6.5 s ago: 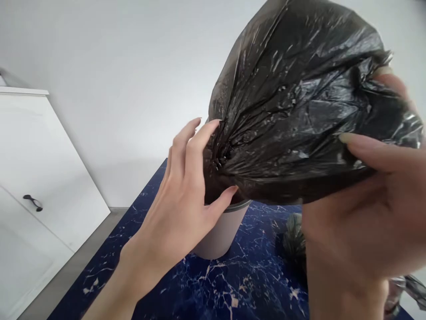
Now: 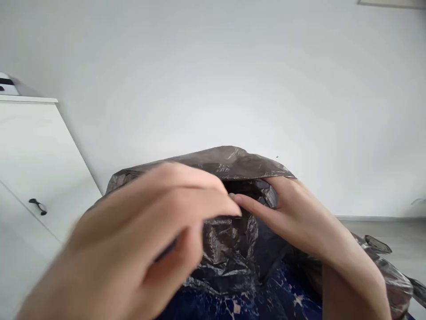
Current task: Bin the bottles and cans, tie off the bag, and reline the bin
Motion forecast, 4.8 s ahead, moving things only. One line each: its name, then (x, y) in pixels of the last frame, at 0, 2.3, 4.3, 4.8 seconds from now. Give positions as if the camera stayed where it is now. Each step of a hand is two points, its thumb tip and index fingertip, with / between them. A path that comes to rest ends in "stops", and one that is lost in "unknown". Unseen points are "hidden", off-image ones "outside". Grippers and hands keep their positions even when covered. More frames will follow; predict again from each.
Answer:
small brown waste bin with black rim: hidden (213, 219) (220, 205) (224, 195)
empty black bin liner: (226, 218) (215, 205) (220, 199) (224, 190)
left hand: (210, 221)/(243, 210) (181, 169)/(180, 172) unknown
right hand: (234, 193)/(240, 193) (233, 180)/(231, 183) (217, 202)/(217, 192) (227, 192)/(228, 180)

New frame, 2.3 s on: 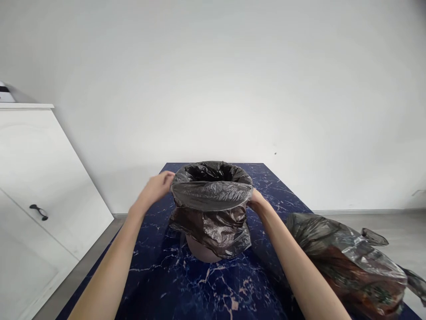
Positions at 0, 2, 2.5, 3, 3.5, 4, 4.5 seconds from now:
small brown waste bin with black rim: (210, 218) (215, 204) (220, 194) (224, 184) (243, 181) (282, 178) (283, 178)
empty black bin liner: (212, 204) (215, 198) (220, 189) (224, 180) (245, 174) (284, 175) (284, 176)
right hand: (229, 178)/(228, 182) (211, 201)/(211, 192) (222, 191)/(223, 179) (225, 185)/(229, 168) (238, 171)/(241, 163) (264, 168)/(271, 156) (215, 192)/(216, 184)

